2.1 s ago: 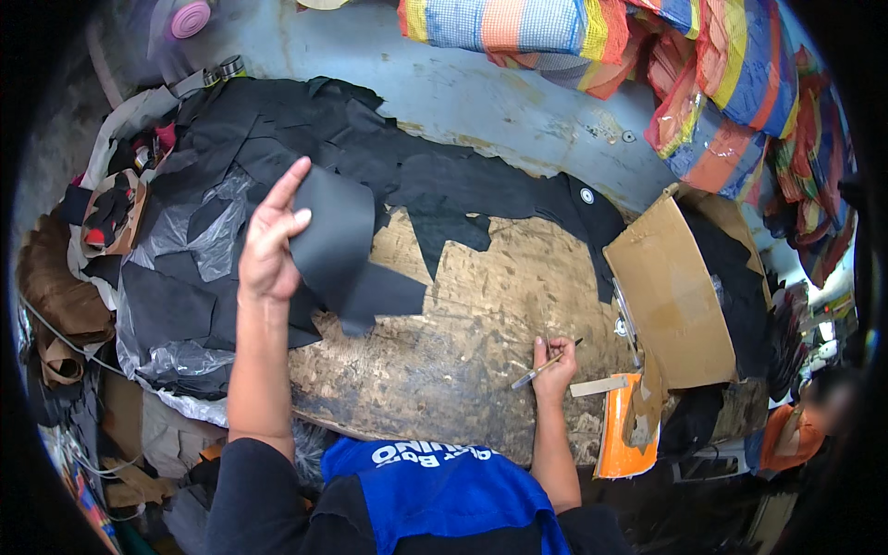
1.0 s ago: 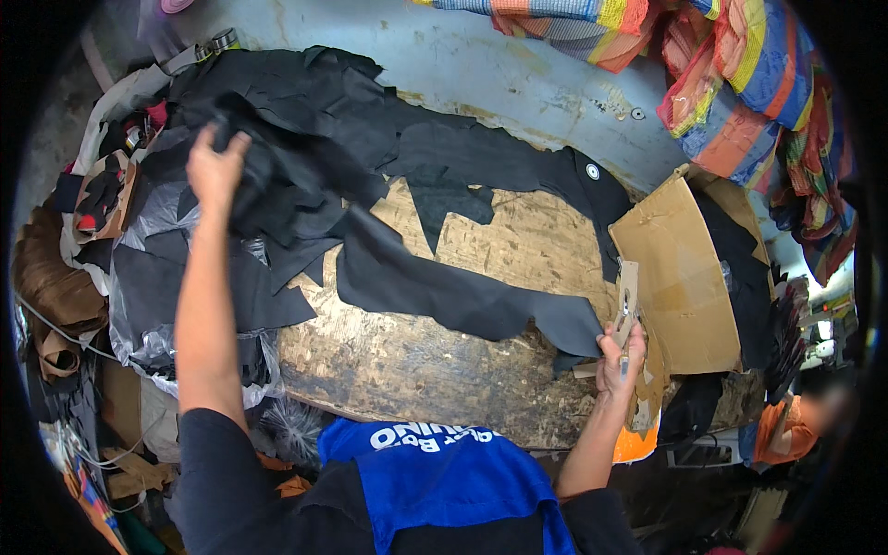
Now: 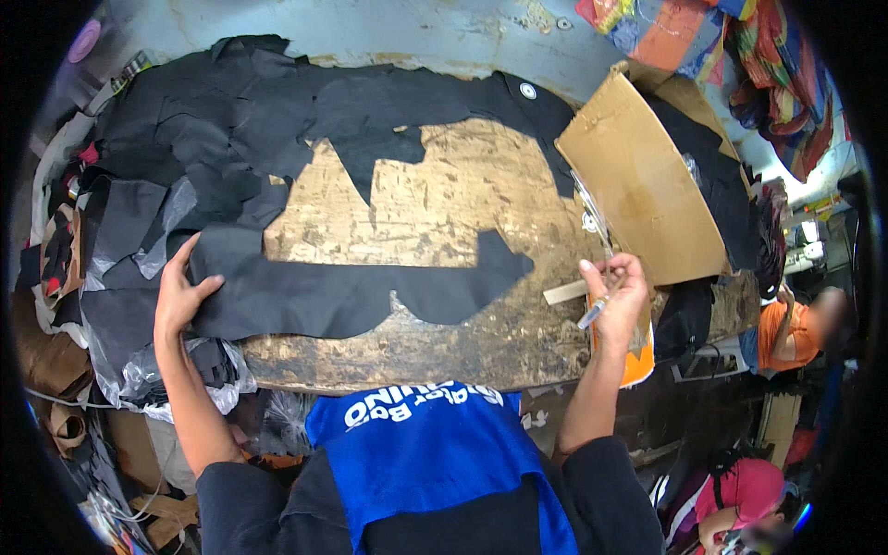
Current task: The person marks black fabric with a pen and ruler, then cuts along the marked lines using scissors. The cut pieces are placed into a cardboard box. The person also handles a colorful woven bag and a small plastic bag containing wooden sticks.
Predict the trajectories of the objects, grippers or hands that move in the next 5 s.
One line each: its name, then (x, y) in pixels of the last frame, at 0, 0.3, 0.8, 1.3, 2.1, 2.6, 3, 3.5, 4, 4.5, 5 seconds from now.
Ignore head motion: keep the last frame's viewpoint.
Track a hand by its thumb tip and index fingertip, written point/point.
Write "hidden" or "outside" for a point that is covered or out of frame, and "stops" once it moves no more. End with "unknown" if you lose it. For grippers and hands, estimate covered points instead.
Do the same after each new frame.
marking pen: (597, 305) (542, 310) (509, 294) (522, 300) (465, 276) (438, 264) (519, 248) (540, 250) (480, 298) (508, 277) (552, 277)
slotted cardboard template: (605, 250) (536, 255) (438, 274) (448, 283) (449, 286) (456, 282) (447, 287) (479, 274) (450, 288) (450, 293) (450, 285)
left hand: (221, 284)/(208, 240) (322, 326)/(316, 299) (468, 360)/(470, 322) (487, 358)/(487, 307) (488, 362)/(484, 317) (490, 359)/(490, 318) (483, 337)/(482, 296) (486, 292)/(481, 277) (504, 249)/(475, 284) (501, 252)/(472, 289) (481, 331)/(478, 297)
right hand: (579, 265)/(604, 263) (515, 279)/(540, 272) (480, 289)/(493, 263) (514, 256)/(513, 249) (420, 302)/(427, 295) (406, 282)/(413, 278) (481, 260)/(489, 261) (502, 248)/(507, 253) (438, 304)/(443, 301) (470, 293)/(476, 291) (517, 265)/(516, 265)

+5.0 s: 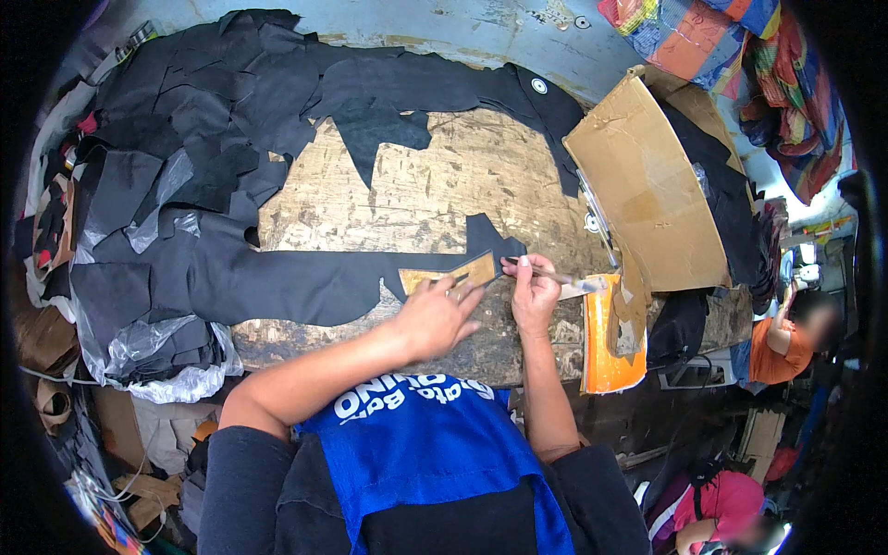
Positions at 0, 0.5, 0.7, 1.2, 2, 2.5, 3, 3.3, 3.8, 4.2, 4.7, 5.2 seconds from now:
long black leather strip: (350, 283) (350, 283) (350, 283) (366, 289) (407, 269) (415, 266) (393, 269) stops
marking pen: (551, 275) (535, 284) (537, 284) (518, 269) (534, 286) (595, 247) (528, 286) (538, 260) (390, 269) (366, 255) (460, 235) (470, 246)
slotted cardboard template: (448, 276) (439, 324) (435, 324) (338, 280) (308, 291) (367, 273) (377, 277) (373, 286) (375, 283) (388, 278) (370, 287) (402, 270)
left hand: (475, 324)/(475, 290) (427, 336)/(440, 317) (428, 338)/(440, 325) (327, 292)/(337, 279) (430, 305)/(385, 209) (397, 306)/(379, 259) (438, 356)/(424, 300) (429, 360)/(415, 309) (435, 365)/(418, 318) (437, 363)/(421, 314) (428, 341)/(409, 296) (418, 280)/(405, 286)
right hand: (516, 260)/(516, 260) (496, 268)/(496, 271) (498, 268)/(496, 270) (519, 254)/(524, 253) (494, 247)/(521, 238) (588, 215)/(600, 217) (496, 246)/(493, 234) (479, 243)/(477, 231) (345, 301)/(347, 294) (327, 280)/(331, 276) (413, 250)/(419, 251) (429, 244)/(433, 251)

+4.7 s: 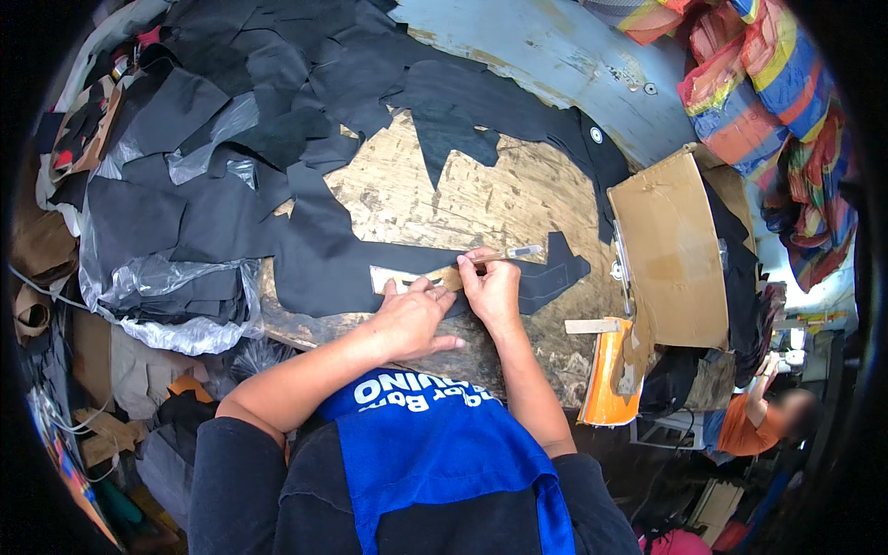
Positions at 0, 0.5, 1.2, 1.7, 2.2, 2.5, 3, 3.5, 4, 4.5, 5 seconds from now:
long black leather strip: (451, 259) (451, 259) (451, 259) (451, 259) (451, 259) (451, 259) (462, 276) (457, 274) (434, 280) (426, 296) (432, 292)
marking pen: (502, 254) (508, 266) (452, 286) (518, 276) (499, 296) (502, 297) (541, 244) (558, 235) stops
slotted cardboard template: (416, 282) (450, 273) (415, 282) (419, 287) (399, 199) (393, 208) (393, 208) (393, 208) (393, 208) (393, 208) (390, 191)
stack of brown cardboard patterns: (634, 354) (634, 354) (634, 354) (634, 354) (634, 354) (634, 354) (634, 354) (634, 354) (634, 340) (639, 334) hidden
left hand: (458, 346)/(445, 299) (463, 286)/(442, 289) (464, 255)/(441, 268) (465, 262)/(446, 273) (407, 227)/(405, 193) (379, 282)/(372, 258) (316, 290)/(275, 243) (290, 286)/(249, 243) (268, 271)/(266, 258) (235, 266)/(206, 240) (382, 216)/(371, 181)
right hand: (462, 257)/(466, 259) (477, 256)/(478, 262) (405, 295)/(409, 292) (482, 271)/(483, 275) (467, 280)/(469, 279) (465, 281)/(468, 281) (522, 253)/(518, 268) (623, 286)/(624, 297) (603, 341)/(631, 340) (619, 339)/(634, 335) (644, 352)/(648, 339)

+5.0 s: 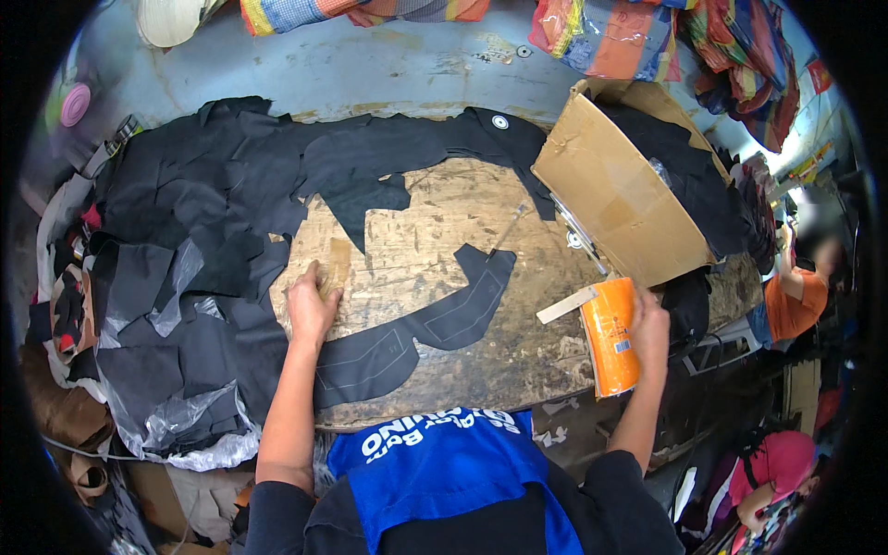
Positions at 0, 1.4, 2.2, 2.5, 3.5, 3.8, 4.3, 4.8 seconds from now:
long black leather strip: (393, 347) (393, 347) (393, 347) (393, 347) (393, 347) (393, 347) (402, 340) (398, 289)
blue-handled scissors: hidden hidden hidden (320, 199) (355, 222) (445, 232) (444, 236) (474, 181)
jagged black leather sheet: (369, 161) (387, 152) (365, 141) (368, 142) (363, 145) stops
left hand: (337, 294)/(316, 268) (380, 199)/(344, 169) (306, 168)/(296, 157) (303, 159)/(292, 162) (314, 163)/(290, 160) (308, 312)/(293, 288) (346, 407)/(332, 388) (365, 333)/(353, 314)
right hand: (636, 302)/(635, 288) (441, 179)/(444, 142) (443, 125)/(459, 136) (442, 122)/(459, 136) (341, 239)/(325, 232) (417, 228)/(412, 219) (468, 245)/(465, 232) (480, 211)/(476, 201)

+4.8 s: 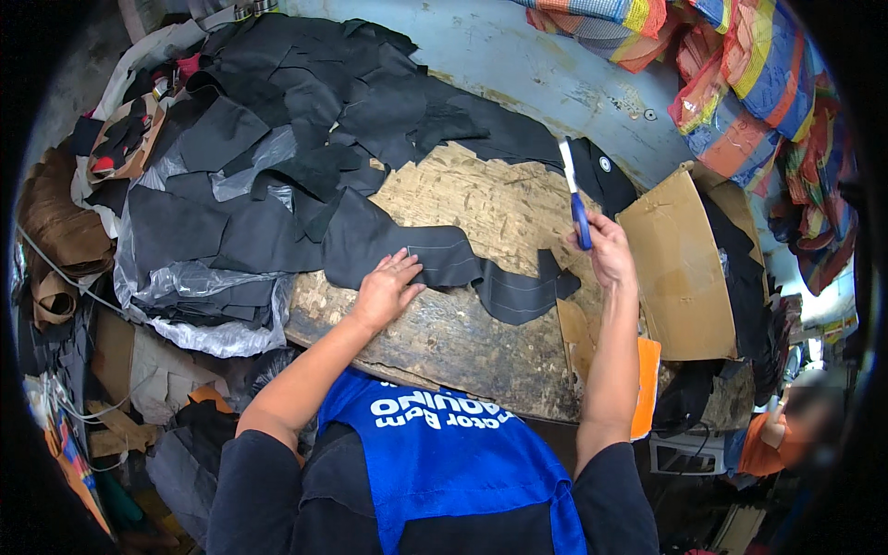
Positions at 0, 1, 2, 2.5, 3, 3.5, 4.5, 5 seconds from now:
long black leather strip: (465, 264) (463, 259) (460, 275) (476, 276) (479, 278) (456, 296) (487, 272) (461, 303)
blue-handled scissors: (576, 201) (406, 315) (396, 306) (415, 337) (438, 349) (423, 219) stops
black leather offcut: hidden hidden hidden (324, 205) (384, 181) stops
left hand: (419, 288)/(416, 266) (389, 254)/(378, 240) (384, 285)/(375, 266) (312, 233)/(301, 212) (419, 285)/(400, 220) (416, 312)/(428, 295) (397, 265)/(414, 248) (396, 312)/(393, 303)
right hand: (571, 228)/(568, 219) (389, 325)/(392, 350) (379, 311)/(381, 341) (408, 356)/(430, 352) (439, 372)/(452, 357) (468, 298)/(481, 263) (503, 307)/(517, 284) (747, 259)/(746, 277)

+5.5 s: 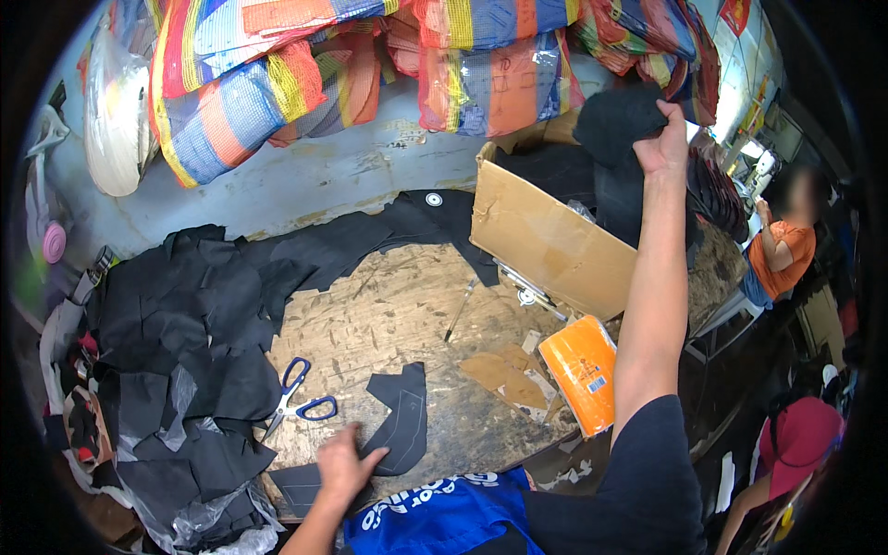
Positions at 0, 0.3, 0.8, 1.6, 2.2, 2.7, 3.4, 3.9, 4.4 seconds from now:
long black leather strip: (388, 441) (404, 381) (418, 344) stops
black leather piece with traced outlines: (620, 139) (498, 163) (390, 417) (385, 414) (374, 415) (372, 426) stops
large black leather panel with traced outlines: hidden hidden hidden (614, 197) (630, 200) (540, 236) (314, 297) (311, 314) (233, 372)
left hand: (383, 449)/(353, 428) (388, 359)/(381, 349) (288, 362)/(337, 344) (297, 463)/(319, 453) (268, 451)/(286, 436) (369, 413)/(398, 392) (208, 370)/(257, 293) (266, 346)/(241, 312) (163, 367)/(152, 336)
right hand: (656, 99)/(644, 90) (569, 158)/(553, 141) (457, 459)/(442, 445) (600, 168)/(614, 165) (622, 172)/(634, 161) (548, 99)/(538, 86) (443, 273)/(405, 216) (461, 312)/(436, 254) (398, 504)/(373, 465)

